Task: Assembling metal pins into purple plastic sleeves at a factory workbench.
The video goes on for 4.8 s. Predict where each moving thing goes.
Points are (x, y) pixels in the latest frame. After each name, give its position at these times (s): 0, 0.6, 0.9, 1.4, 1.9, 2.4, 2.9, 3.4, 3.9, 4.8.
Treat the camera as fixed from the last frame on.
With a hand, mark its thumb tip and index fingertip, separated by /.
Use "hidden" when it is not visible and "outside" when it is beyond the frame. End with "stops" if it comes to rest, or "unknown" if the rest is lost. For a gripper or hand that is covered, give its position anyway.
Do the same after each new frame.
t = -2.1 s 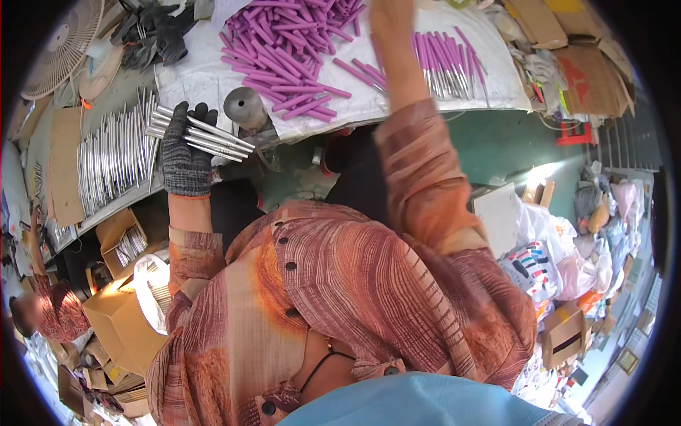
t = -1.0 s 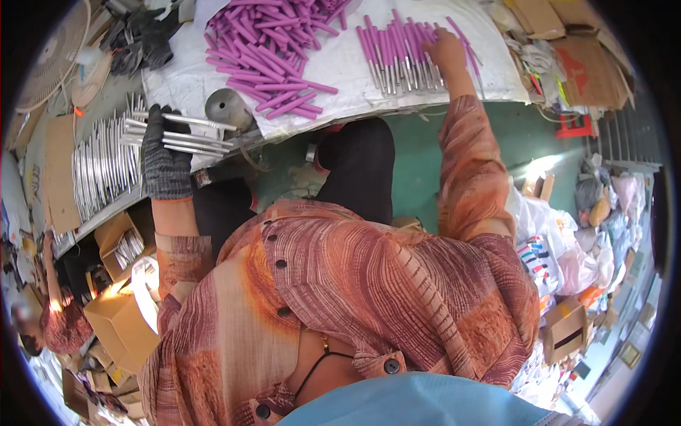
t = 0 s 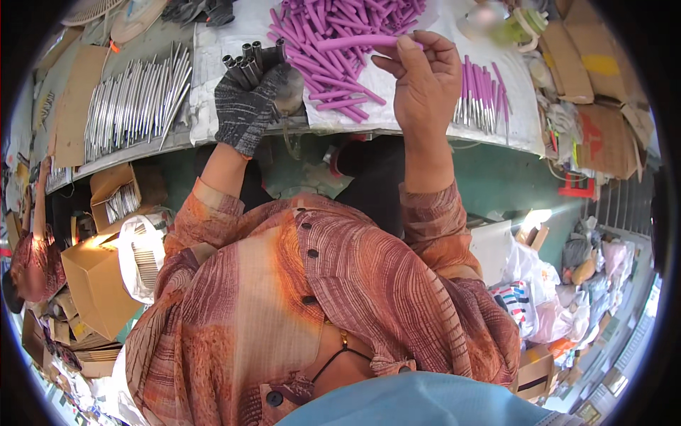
bundle of silver metal tubes: (251, 66) (253, 72) (257, 87) (238, 98) (218, 99) (234, 65) (248, 75) (246, 102) (220, 101) (264, 65)
purple plastic sleeve: (367, 42) (322, 16) (278, 20) (277, 54) hidden hidden hidden hidden hidden hidden
purple plastic sleeve: hidden hidden hidden hidden (388, 43) (364, 30) (311, 13) (277, 52) (449, 69) hidden
tapered silver metal tube: hidden hidden hidden hidden (230, 83) (259, 54) (285, 59) (279, 77) (449, 110) hidden
tapered silver metal tube: hidden hidden hidden hidden hidden hidden hidden hidden (246, 82) (288, 50)
left hand: (283, 72)/(277, 57) (286, 73)/(281, 59) (274, 65)/(277, 62) (226, 70)/(232, 69) (201, 66)/(206, 64) (261, 60)/(255, 47) (281, 77)/(276, 62) (229, 67)/(236, 65) (207, 70)/(208, 63) (291, 67)/(283, 56)
right hand: (406, 41)/(416, 34) outside (279, 6)/(273, 2) (283, 28)/(275, 40) (391, 58)/(403, 53) (358, 39)/(369, 22) (305, 19)/outside (276, 37)/(268, 56) (429, 63)/(443, 57) (388, 25)/(398, 18)

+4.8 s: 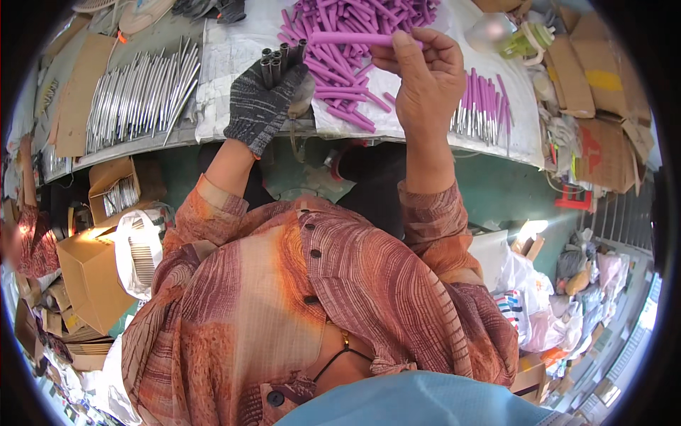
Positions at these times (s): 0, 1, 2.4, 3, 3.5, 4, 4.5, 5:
bundle of silver metal tubes: (277, 66) (252, 88) (264, 66) (292, 68) (280, 66) (229, 101) (224, 81) (273, 62)
purple plastic sleeve: (362, 39) (295, 51) hidden hidden hidden hidden hidden hidden
purple plastic sleeve: hidden hidden (355, 62) (315, 40) (298, 41) hidden hidden hidden
purple plastic sleeve: hidden hidden hidden hidden hidden hidden (354, 80) (380, 54)
tapered silver metal tube: hidden hidden hidden hidden hidden (244, 98) (246, 71) (299, 54)
left hand: (304, 70)/(296, 58) (265, 68)/(267, 59) (293, 64)/(290, 46) (308, 73)/(302, 56) (299, 77)/(297, 65) (209, 66)/(231, 69) (212, 47)/(225, 45) (301, 64)/(298, 47)
right hand: (404, 37)/(413, 30) (284, 34)/(279, 51) (357, 71)/(357, 55) (329, 34)/(344, 37) outside/(291, 13) (412, 6)/(415, 10) (356, 86)/(354, 77) (394, 62)/(396, 51)

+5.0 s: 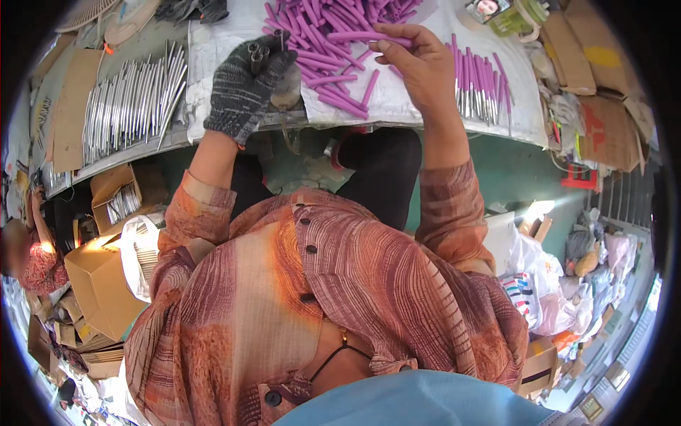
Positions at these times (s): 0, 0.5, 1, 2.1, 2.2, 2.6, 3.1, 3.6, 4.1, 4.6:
bundle of silver metal tubes: (257, 55) (254, 65) (243, 71) (228, 57) (227, 65) (200, 64) (201, 62) (258, 73) (255, 73) (220, 94)
purple plastic sleeve: (368, 37) (337, 19) (280, 43) hidden hidden hidden hidden hidden hidden hidden
purple plastic sleeve: (370, 88) (370, 88) hidden (370, 82) (368, 72) (358, 78) (381, 73) (358, 22) (269, 32) hidden
tapered silver metal tube: hidden hidden hidden (244, 60) (241, 74) (223, 69) (231, 62) (285, 48) hidden hidden
left hand: (286, 55)/(282, 38) (280, 65)/(283, 51) (272, 67)/(275, 54) (231, 28)/(238, 32) (238, 33)/(240, 36) (192, 36)/(216, 35) (190, 40)/(213, 39) (279, 61)/(281, 43) (268, 71)/(267, 54) (200, 63)/(228, 62)
right hand: (383, 44)/(385, 33) (363, 6)/outside (266, 13)/(261, 27) (366, 87)/(378, 75) (373, 86)/(380, 73) (386, 80)/(393, 63) (372, 81)/(388, 57) (362, 15)/outside (263, 27)/(264, 17) (273, 36)/(267, 46)

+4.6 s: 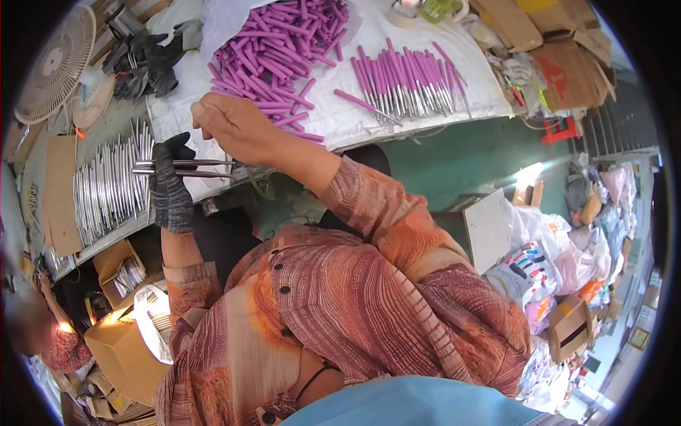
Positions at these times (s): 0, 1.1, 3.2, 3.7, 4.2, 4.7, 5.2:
bundle of silver metal tubes: (185, 168) (205, 139) (185, 147) hidden hidden hidden hidden
purple plastic sleeve: hidden hidden (292, 121) (277, 74) (244, 101) (205, 109) (219, 128)
tapered silver metal tube: hidden hidden (185, 147) (229, 112) (233, 102) (226, 123) (218, 151)
left hand: (159, 146)/(184, 137) (221, 124)/(224, 106) (163, 125)/(187, 121) (247, 110)/(236, 111) (246, 106)/(235, 104) (247, 114)/(238, 116) (167, 141)/(137, 132)
right hand: (209, 109)/(209, 118) (288, 102)/(283, 87) (313, 103)/(304, 97) (269, 78)/(279, 40) (252, 111)/(245, 90) (211, 105)/(213, 83) (205, 102)/(210, 121)

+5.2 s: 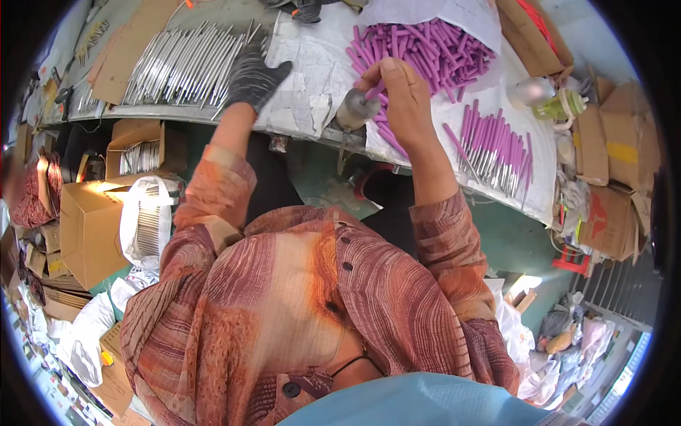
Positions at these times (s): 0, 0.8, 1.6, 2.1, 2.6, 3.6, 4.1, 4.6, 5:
large bundle of silver metal tubes: (238, 62) (238, 62) (253, 57) (242, 55) (233, 41) (325, 63) (333, 75) (335, 65) (354, 71)
purple plastic sleeve: (377, 88) (496, 142) hidden hidden hidden hidden hidden hidden hidden
purple plastic sleeve: hidden hidden (386, 122) (389, 115) (440, 134) (422, 138) (431, 99) (439, 71) (432, 68)
tapered silver metal tube: (362, 104) (489, 173) hidden hidden hidden hidden hidden hidden hidden
tapered silver metal tube: hidden hidden hidden hidden hidden (348, 75) (382, 84) (382, 84) (380, 79)
left hand: (287, 61)/(265, 33) (240, 75)/(217, 46) (260, 71)/(234, 56) (241, 61)/(236, 55) (243, 33)/(236, 26) (336, 49)/(319, 36) (342, 81)/(338, 61) (353, 80)/(346, 68) (372, 86)/(370, 69)
right hand: (387, 61)/(369, 77) (490, 135)/(506, 138) (399, 108)/(401, 103) (414, 121)/(417, 116) (445, 135)/(451, 124) (425, 151)/(436, 121) (444, 100)/(455, 86) (452, 68)/(480, 60) (438, 63)/(478, 52)

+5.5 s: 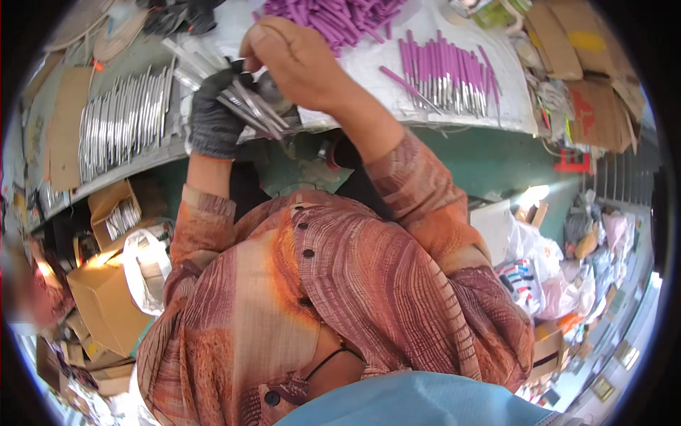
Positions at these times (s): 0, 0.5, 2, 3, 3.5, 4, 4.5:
large bundle of silver metal tubes: (227, 88) (212, 108) (197, 100) (259, 78) (241, 81) (234, 79) (243, 72)
purple plastic sleeve: (259, 59) hidden (400, 80) (400, 80) (400, 80) hidden hidden
purple plastic sleeve: hidden hidden hidden hidden (315, 80) (339, 56) (302, 48)
tapered silver metal tube: hidden hidden (219, 79) (279, 66) (273, 66) (266, 67) (275, 58)
left hand: (222, 74)/(239, 66) (196, 96)/(201, 82) (205, 80)/(196, 73) (274, 70)/(262, 52) (258, 72)/(251, 59) (251, 73)/(246, 62) (267, 68)/(263, 54)
right hand: (250, 46)/(250, 48) (258, 39)/(246, 63) (330, 65)/(331, 54) unknown

